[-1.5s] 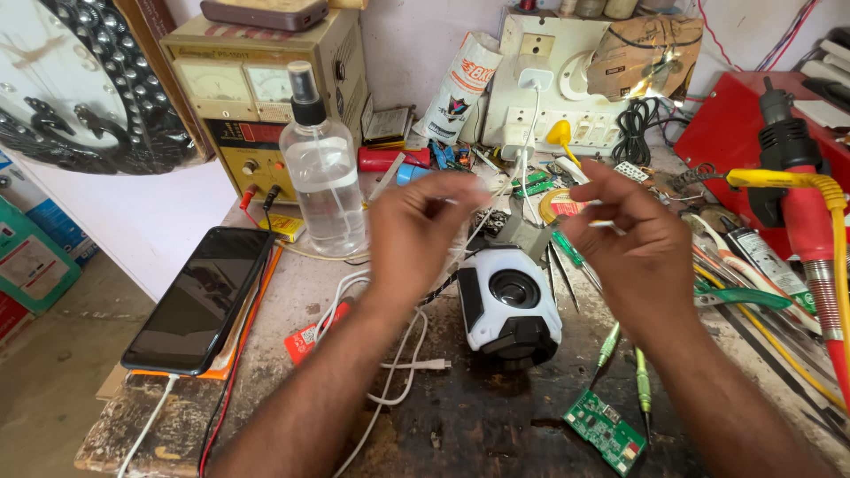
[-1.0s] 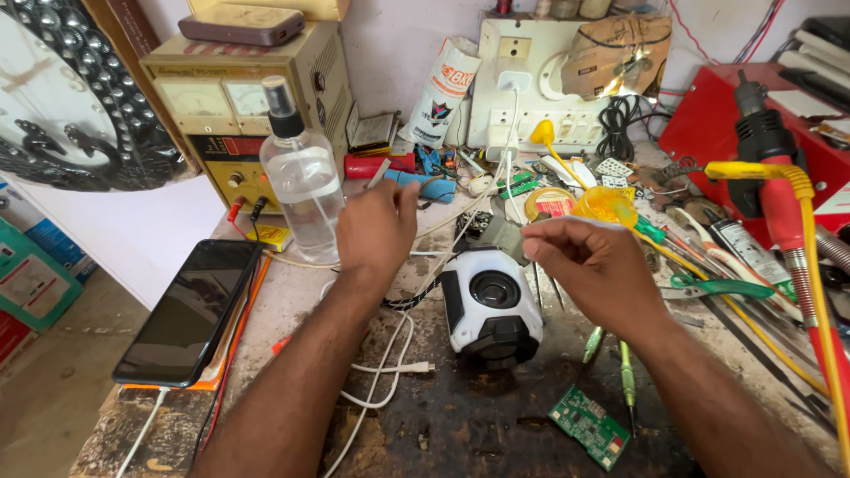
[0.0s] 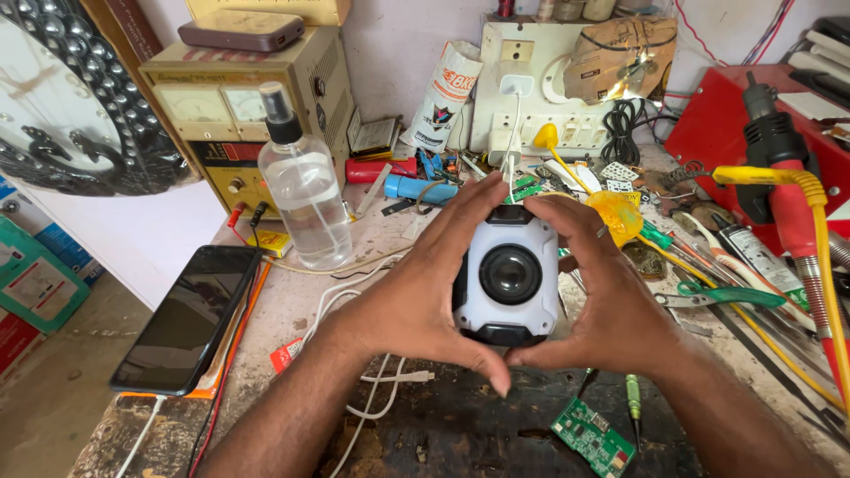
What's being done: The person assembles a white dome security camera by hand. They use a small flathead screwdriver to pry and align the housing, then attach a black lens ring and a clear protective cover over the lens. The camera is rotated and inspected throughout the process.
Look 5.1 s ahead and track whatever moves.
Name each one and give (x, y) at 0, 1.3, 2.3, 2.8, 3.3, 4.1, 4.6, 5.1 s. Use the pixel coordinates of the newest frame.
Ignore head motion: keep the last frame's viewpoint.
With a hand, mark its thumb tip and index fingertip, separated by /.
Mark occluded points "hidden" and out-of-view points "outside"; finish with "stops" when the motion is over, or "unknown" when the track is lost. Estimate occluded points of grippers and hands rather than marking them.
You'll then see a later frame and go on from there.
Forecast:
white and black speaker-like camera housing: (507, 278) (510, 256) (509, 277) (517, 261) (543, 255) (539, 259) (500, 303) (497, 309)
left hand: (496, 387)/(491, 183) (535, 347)/(474, 182) (466, 210)/(484, 196) (496, 254)/(484, 197) (481, 276)/(479, 206) (386, 197)/(459, 156) (396, 184)/(508, 240) (387, 201)/(499, 246)
right hand: (517, 359)/(534, 200) (544, 337)/(530, 191) (525, 371)/(527, 205) (608, 314)/(550, 192) (562, 327)/(574, 201) (543, 331)/(569, 204) (498, 368)/(507, 261) (481, 365)/(505, 272)

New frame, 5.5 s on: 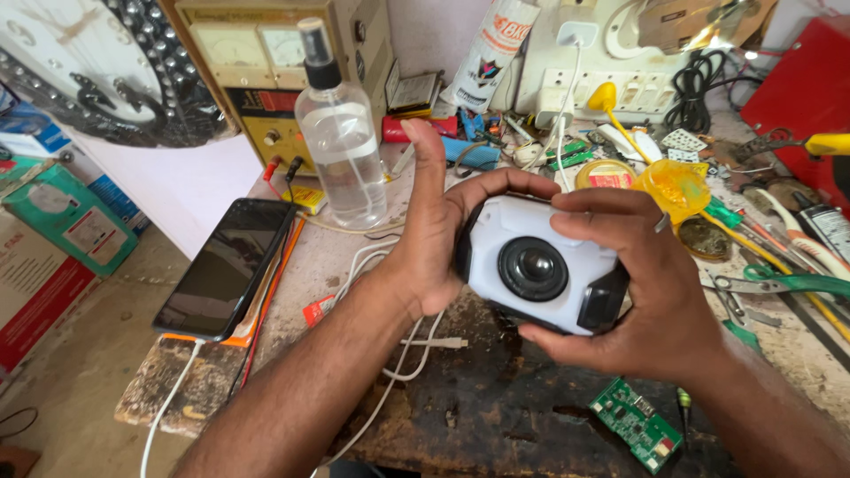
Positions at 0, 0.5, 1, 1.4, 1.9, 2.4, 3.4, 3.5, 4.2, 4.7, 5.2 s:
white and black speaker-like camera housing: (542, 267) (535, 274) (540, 276) (541, 275) (535, 266) (584, 221) (585, 231) (584, 231) (601, 224) stops
left hand: (412, 139)/(544, 196) (430, 151)/(535, 211) (430, 156)/(541, 213) (431, 155)/(545, 209) (410, 143)/(545, 193) (514, 177)/(551, 144) (504, 178)/(551, 164) (506, 182)/(551, 168) (523, 225)/(546, 159) (522, 222)/(543, 161) (524, 200)/(557, 145)
right hand: (529, 330)/(565, 222) (515, 328)/(547, 232) (520, 329)/(556, 238) (522, 328)/(557, 238) (521, 326)/(555, 224) (566, 281)/(632, 165) (567, 294)/(624, 176) (565, 296)/(624, 178) (589, 285)/(644, 166) (587, 287)/(643, 165) (595, 281)/(644, 165)

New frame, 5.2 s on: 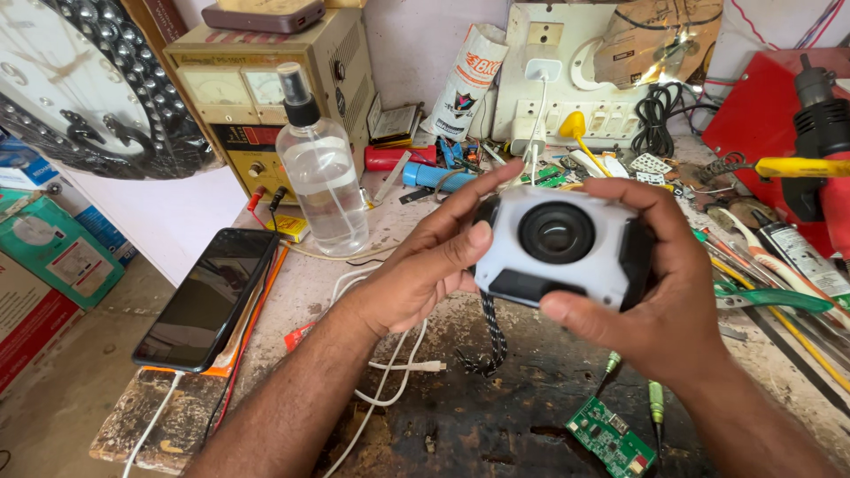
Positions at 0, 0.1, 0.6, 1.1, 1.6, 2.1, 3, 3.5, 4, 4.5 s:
white and black speaker-like camera housing: (559, 247) (567, 248) (560, 252) (559, 252) (509, 293) (505, 296) (509, 287) (511, 274) (534, 252) (508, 283)
left hand: (484, 231)/(517, 178) (493, 241)/(514, 183) (486, 240)/(500, 191) (488, 237)/(503, 192) (421, 174)/(515, 236) (398, 177)/(518, 225) (415, 175)/(506, 226) (424, 175)/(505, 210) (410, 168)/(516, 192) (425, 177)/(501, 224)
right hand: (554, 304)/(593, 195) (562, 292)/(597, 192) (565, 286)/(592, 194) (561, 290)/(593, 195) (496, 359)/(517, 252) (485, 350)/(514, 268) (492, 346)/(524, 247) (501, 337)/(530, 234) (544, 333)/(564, 199) (488, 346)/(522, 245)

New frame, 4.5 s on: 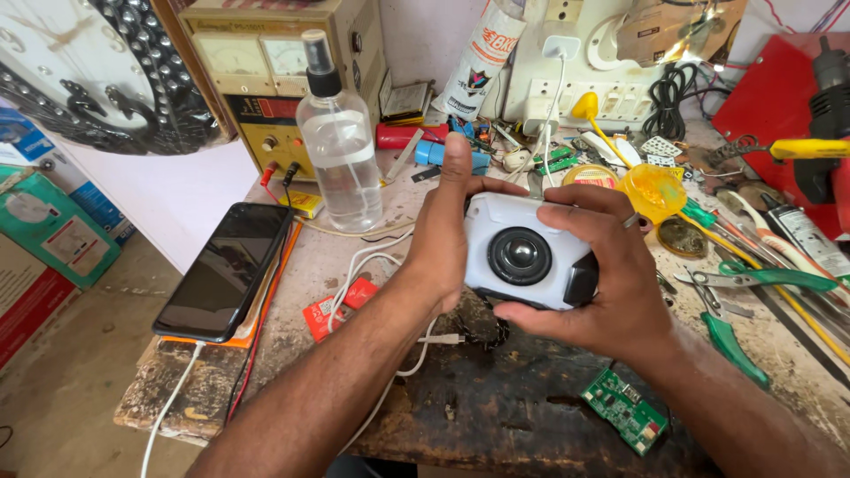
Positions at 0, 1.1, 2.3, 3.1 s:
white and black speaker-like camera housing: (529, 252) (561, 221) (581, 224) (579, 226)
left hand: (449, 145)/(519, 196) (473, 152)/(532, 146) (535, 235)/(541, 165) (504, 267)/(534, 151)
right hand: (506, 314)/(547, 213) (550, 295)/(591, 172) (544, 294)/(617, 178) (548, 298)/(618, 179)

